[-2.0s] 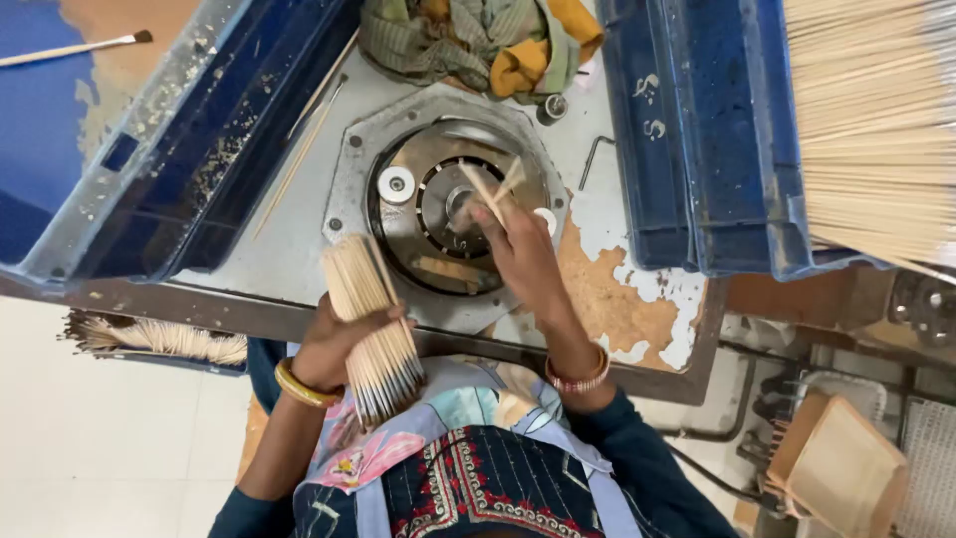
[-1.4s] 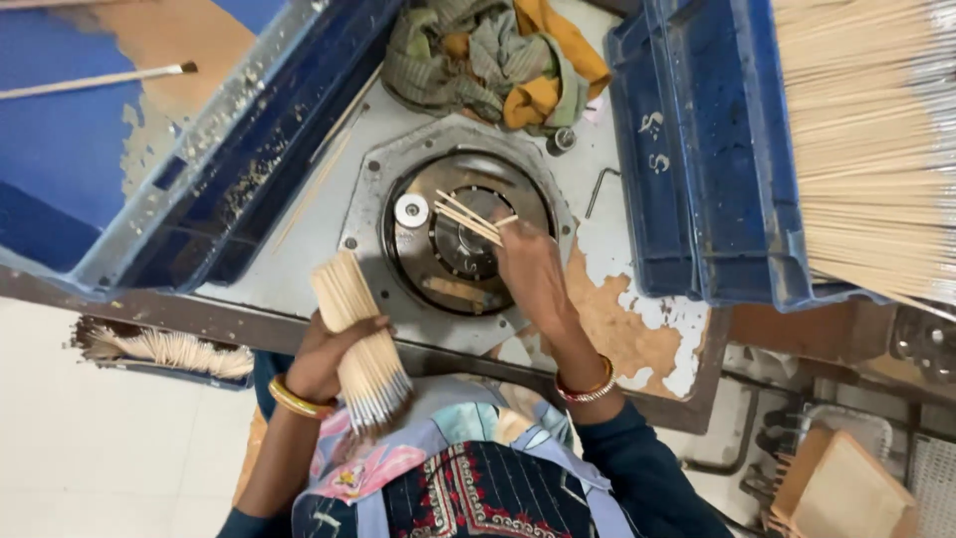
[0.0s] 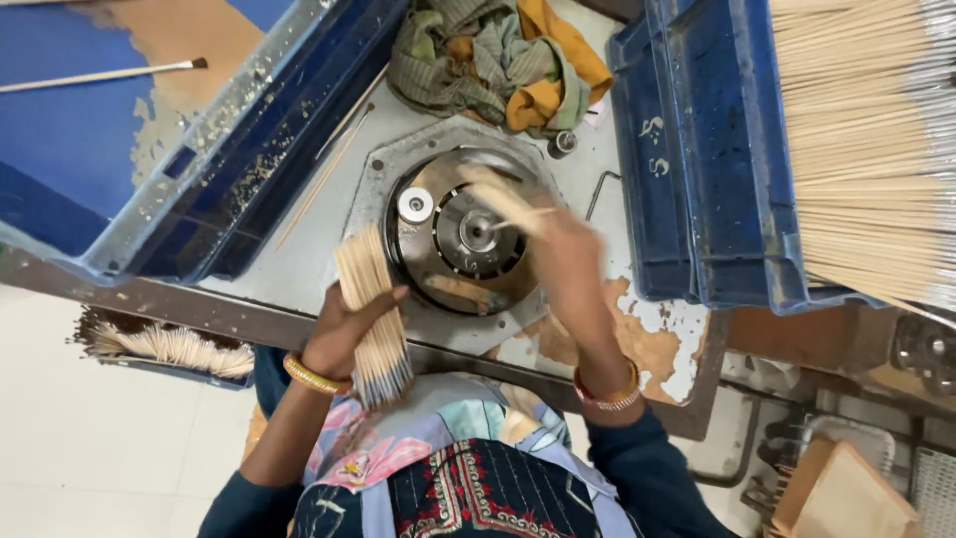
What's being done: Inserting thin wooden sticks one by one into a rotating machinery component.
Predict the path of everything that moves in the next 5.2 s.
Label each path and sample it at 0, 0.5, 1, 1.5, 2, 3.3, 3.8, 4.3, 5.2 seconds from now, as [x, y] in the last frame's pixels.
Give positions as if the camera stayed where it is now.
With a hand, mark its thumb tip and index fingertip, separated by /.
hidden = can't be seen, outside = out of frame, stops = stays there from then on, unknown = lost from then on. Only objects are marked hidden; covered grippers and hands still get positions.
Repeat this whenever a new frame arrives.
large bundle of wooden-handled brushes: [373, 314] [383, 325] [368, 343] [377, 322] [368, 335] [380, 337] [389, 329] [374, 351] [378, 326]
small bunch of wooden-handled brushes: [508, 206] [467, 266] [476, 222] [527, 260] [475, 221] [473, 220] [435, 306] [470, 235] [478, 221]
left hand: [402, 300]/[400, 291] [415, 327]/[408, 298] [374, 319]/[378, 305] [410, 325]/[410, 295] [385, 319]/[385, 302] [400, 318]/[397, 300] [422, 332]/[418, 301] [387, 336]/[390, 320] [395, 317]/[393, 296]
right hand: [522, 237]/[519, 234] [451, 271]/[440, 262] [498, 243]/[495, 215] [501, 277]/[491, 259] [482, 241]/[476, 221] [506, 245]/[506, 225] [463, 317]/[453, 298] [500, 247]/[497, 233] [483, 244]/[484, 217]

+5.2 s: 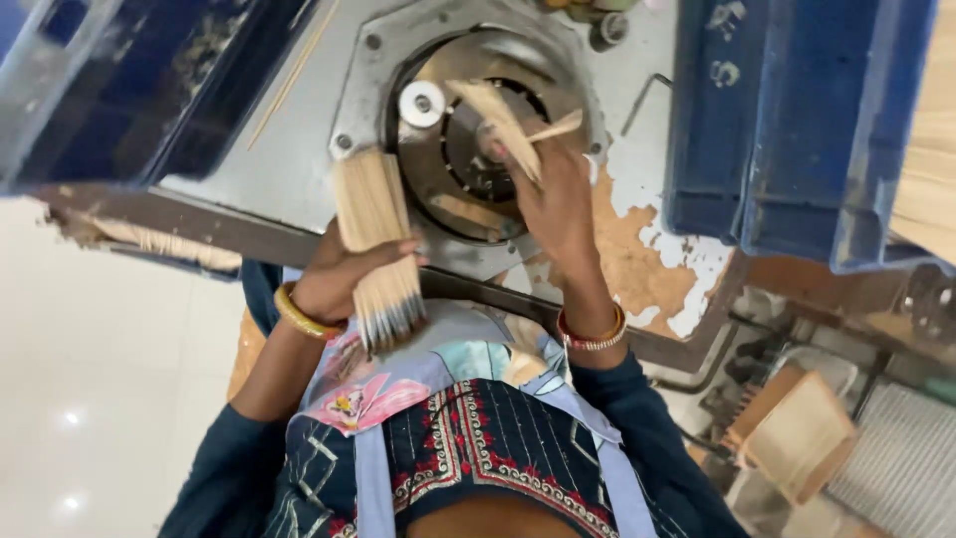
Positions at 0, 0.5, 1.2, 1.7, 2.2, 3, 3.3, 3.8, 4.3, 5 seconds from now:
large bundle of wooden-handled brushes: [378, 248] [360, 258] [359, 238] [369, 267] [355, 276] [361, 279] [362, 273] [363, 273] [379, 261] [372, 260]
small bunch of wooden-handled brushes: [505, 129] [491, 138] [616, 156] [507, 179] [451, 160] [476, 171] [469, 180] [469, 153] [427, 238] [438, 206]
left hand: [398, 240]/[396, 214] [370, 233]/[384, 215] [391, 240]/[388, 218] [402, 275]/[399, 241] [377, 261]/[378, 244] [377, 255]/[378, 245] [397, 271]/[390, 248] [376, 248]/[384, 237] [412, 267]/[411, 227] [410, 264]/[403, 228]
right hand: [509, 159]/[512, 124] [531, 178]/[524, 146] [564, 165]/[547, 154] [485, 214]/[483, 195] [510, 174]/[505, 149] [526, 182]/[514, 151] [500, 204]/[502, 157] [513, 187]/[515, 135] [471, 257]/[454, 236] [460, 235]/[448, 191]

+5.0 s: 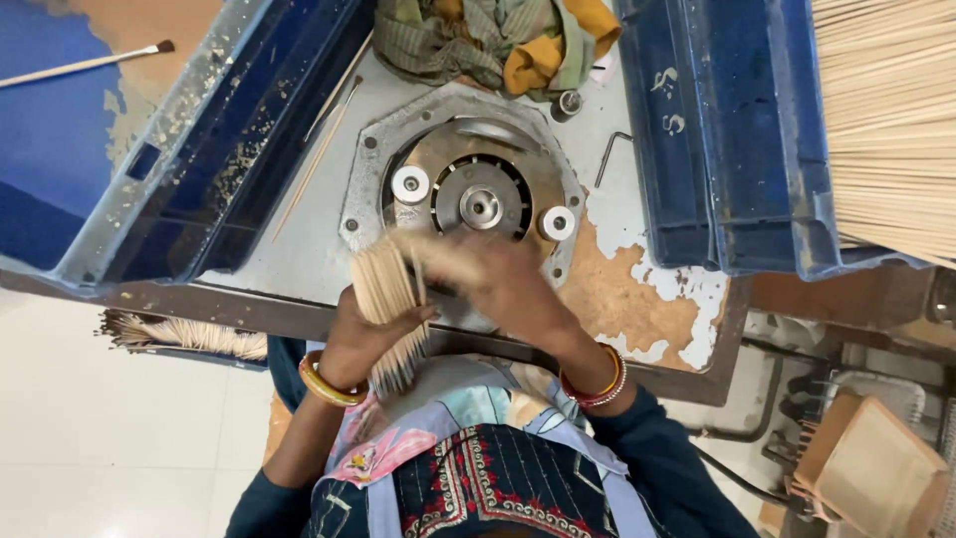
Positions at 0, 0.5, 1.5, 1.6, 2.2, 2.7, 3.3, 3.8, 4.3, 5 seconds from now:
large bundle of wooden-handled brushes: [390, 314] [380, 326] [386, 326] [385, 329] [388, 320] [374, 327] [382, 332] [380, 331] [396, 315] [383, 319]
small bunch of wooden-handled brushes: [442, 260] [470, 203] [470, 214] [479, 209] [508, 278] [641, 231] [536, 238] [491, 218] [458, 292] [456, 274]
left hand: [423, 314]/[415, 283] [387, 307]/[394, 296] [400, 308]/[403, 295] [404, 312]/[403, 297] [412, 320]/[406, 299] [388, 310]/[386, 295] [405, 333]/[401, 306] [390, 315]/[393, 300] [423, 329]/[418, 294] [419, 327]/[410, 298]
right hand: [464, 283]/[449, 246] [500, 216]/[496, 186] [504, 232]/[501, 204] [507, 234]/[510, 219] [471, 326]/[470, 318] [579, 232]/[575, 231] [492, 250]/[482, 237] [512, 238]/[511, 211] [472, 313]/[453, 285] [462, 288]/[457, 267]

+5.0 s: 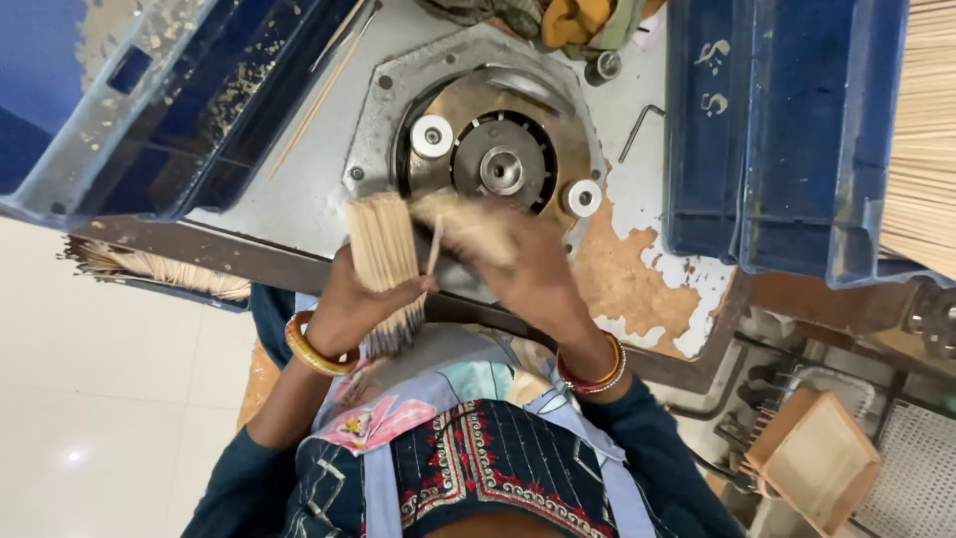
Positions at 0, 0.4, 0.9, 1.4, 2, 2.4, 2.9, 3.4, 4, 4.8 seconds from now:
large bundle of wooden-handled brushes: [387, 271] [377, 289] [402, 270] [372, 292] [382, 289] [383, 286] [385, 291] [399, 277] [425, 290] [394, 283]
small bunch of wooden-handled brushes: [472, 229] [497, 177] [443, 268] [492, 169] [498, 174] [505, 192] [502, 181] [464, 252] [510, 282] [593, 204]
left hand: [426, 283]/[418, 250] [389, 269]/[388, 249] [429, 283]/[422, 241] [388, 275]/[394, 259] [397, 271]/[399, 255] [414, 283]/[408, 251] [400, 270]/[402, 253] [431, 286]/[426, 258] [448, 308]/[455, 291] [424, 282]/[419, 257]
right hand: [478, 245]/[475, 221] [528, 199]/[531, 166] [472, 274]/[462, 238] [518, 186]/[524, 152] [538, 202]/[535, 165] [491, 212]/[494, 191] [528, 199]/[532, 158] [500, 269]/[485, 233] [507, 299]/[501, 270] [520, 218]/[534, 208]

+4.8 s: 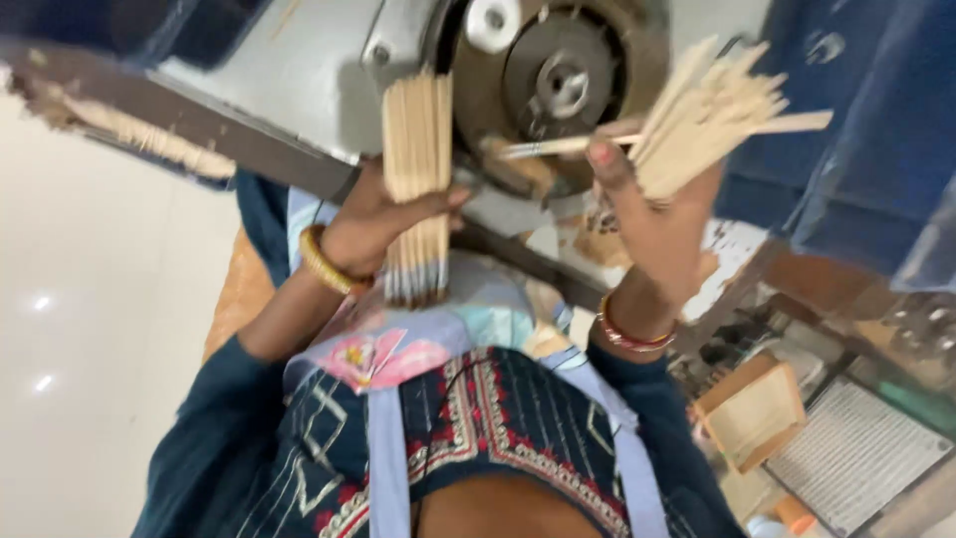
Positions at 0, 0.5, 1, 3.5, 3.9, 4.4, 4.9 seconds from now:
large bundle of wooden-handled brushes: [417, 188] [437, 187] [438, 186] [424, 138] [408, 135] [384, 136] [410, 146]
small bunch of wooden-handled brushes: [693, 127] [589, 129] [595, 152] hidden hidden hidden hidden
small bunch of wooden-handled brushes: hidden hidden hidden hidden [615, 108] [596, 55] [561, 127]
left hand: [454, 193]/[450, 161] [482, 214]/[476, 179] [483, 220]/[469, 183] [459, 161]/[451, 117] [451, 181]/[448, 137] [409, 154]/[412, 119] [439, 177]/[437, 127]
right hand: [593, 130]/[610, 121] [534, 151]/[539, 148] [541, 157]/[540, 142] unknown

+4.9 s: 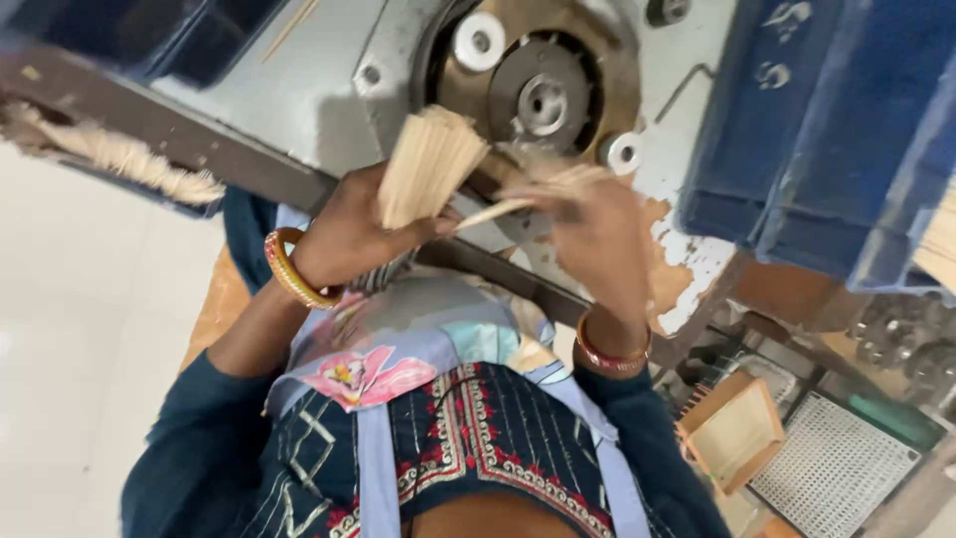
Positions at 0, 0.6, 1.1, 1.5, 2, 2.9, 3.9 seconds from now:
large bundle of wooden-handled brushes: [418, 188] [383, 188] [370, 194] [394, 163] [370, 173] [363, 188] [409, 199]
small bunch of wooden-handled brushes: [560, 176] [656, 88] [573, 81] [503, 143] [580, 60] [561, 75] [569, 156]
left hand: [445, 218]/[444, 171] [420, 201]/[418, 178] [400, 183]/[399, 170] [419, 205]/[417, 162] [394, 171]/[398, 135] [402, 190]/[398, 168] [447, 212]/[445, 184]
right hand: [526, 192]/[516, 171] [588, 109]/[569, 102] [580, 113]/[576, 99] [537, 146]/[528, 140] [571, 77]/[582, 78] [573, 107]/[575, 94] [556, 155]/[549, 135]

